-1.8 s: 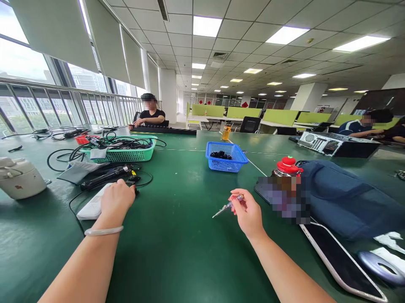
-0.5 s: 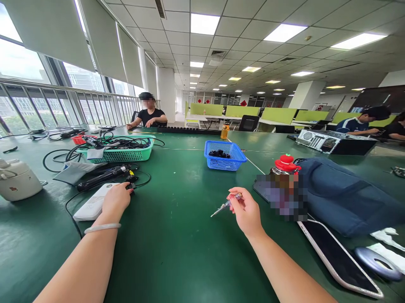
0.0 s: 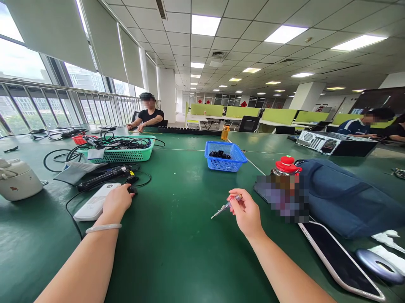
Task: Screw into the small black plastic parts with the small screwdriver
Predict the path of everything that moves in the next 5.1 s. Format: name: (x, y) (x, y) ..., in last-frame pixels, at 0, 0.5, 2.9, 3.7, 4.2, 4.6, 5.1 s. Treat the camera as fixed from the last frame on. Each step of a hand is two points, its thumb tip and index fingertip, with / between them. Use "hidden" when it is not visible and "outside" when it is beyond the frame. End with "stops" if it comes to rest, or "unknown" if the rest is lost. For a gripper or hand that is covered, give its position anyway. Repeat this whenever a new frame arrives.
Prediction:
small clear-handled screwdriver: (227, 206) (224, 203) (209, 211) (209, 211) (209, 211) (209, 211) (201, 219)
small black plastic part: (132, 190) (159, 191) (196, 205) (196, 201) (196, 199) (194, 204) (193, 205)
left hand: (131, 193)/(130, 186) (158, 195)/(161, 188) (201, 201)/(199, 198) (196, 205)/(196, 197) (193, 203)/(191, 194) (199, 211)/(200, 195) (198, 209)/(198, 203)

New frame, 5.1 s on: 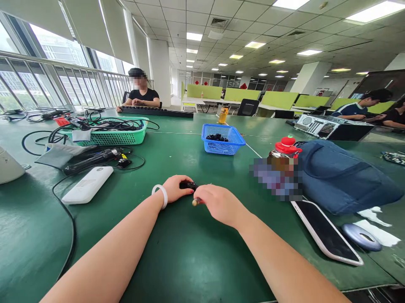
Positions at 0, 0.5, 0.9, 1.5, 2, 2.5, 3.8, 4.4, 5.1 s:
small clear-handled screwdriver: (197, 199) (207, 182) (206, 184) (193, 201) (191, 198) (192, 194) (192, 197) (206, 187) (186, 198)
right hand: (200, 199)/(194, 204) (213, 183)/(209, 175) (207, 185)/(203, 181) (188, 216)/(192, 220) (178, 218)/(187, 219) (180, 208)/(188, 215) (185, 206)/(188, 215) (202, 183)/(201, 195) (177, 212)/(180, 217)

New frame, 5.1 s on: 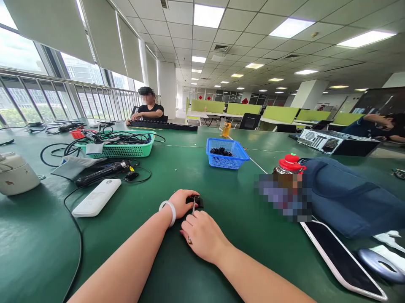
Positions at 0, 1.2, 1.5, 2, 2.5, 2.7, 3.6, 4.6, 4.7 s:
small clear-handled screwdriver: (193, 214) (211, 209) (217, 200) (205, 214) (208, 207) (219, 195) (211, 199) stops
right hand: (184, 229)/(187, 235) (205, 204)/(207, 220) (224, 187)/(220, 203) (197, 217)/(201, 229) (203, 208)/(201, 207) (219, 197)/(215, 198) (214, 201)/(207, 194) (216, 202)/(204, 199) (212, 205)/(199, 205)

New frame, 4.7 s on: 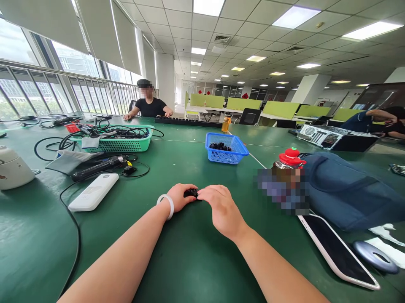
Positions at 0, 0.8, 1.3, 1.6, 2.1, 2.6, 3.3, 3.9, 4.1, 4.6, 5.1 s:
small clear-handled screwdriver: (207, 195) (204, 194) (203, 194) hidden hidden hidden hidden hidden hidden (195, 198) (194, 198)
right hand: (210, 199)/(196, 199) (192, 216)/(187, 222) (210, 197)/(202, 199) (205, 204)/(196, 210) (206, 205)/(193, 208) (201, 205)/(194, 211) (206, 206)/(194, 211) (205, 204)/(193, 203) (207, 205)/(192, 203) (196, 215)/(184, 219) (189, 218)/(176, 221)

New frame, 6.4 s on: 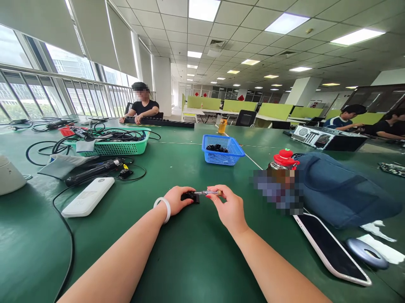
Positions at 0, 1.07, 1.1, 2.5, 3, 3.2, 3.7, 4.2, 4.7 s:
small clear-handled screwdriver: (208, 193) hidden hidden (192, 203) (208, 191) (210, 192) (206, 195) (201, 198) (190, 207)
right hand: (209, 193)/(210, 192) (200, 208)/(186, 211) (199, 209)/(186, 213) (193, 221)/(181, 225) (212, 192)/(212, 191) (213, 190)/(213, 190) (212, 193)/(209, 197) (205, 202)/(199, 203) (186, 223)/(181, 225)

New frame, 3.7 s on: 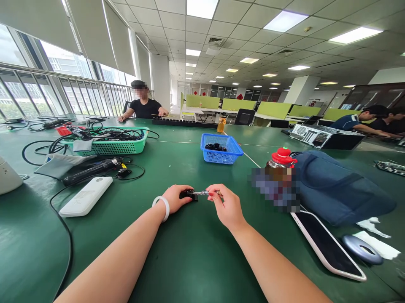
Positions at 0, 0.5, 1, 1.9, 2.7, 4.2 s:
small clear-handled screwdriver: (205, 194) (200, 196) (189, 205) (188, 201) (187, 207) (199, 200)
right hand: (211, 191)/(208, 195) (203, 200)/(198, 201) (184, 221)/(180, 223) (186, 219)/(181, 218) (181, 228)/(180, 231) (203, 201)/(194, 200)

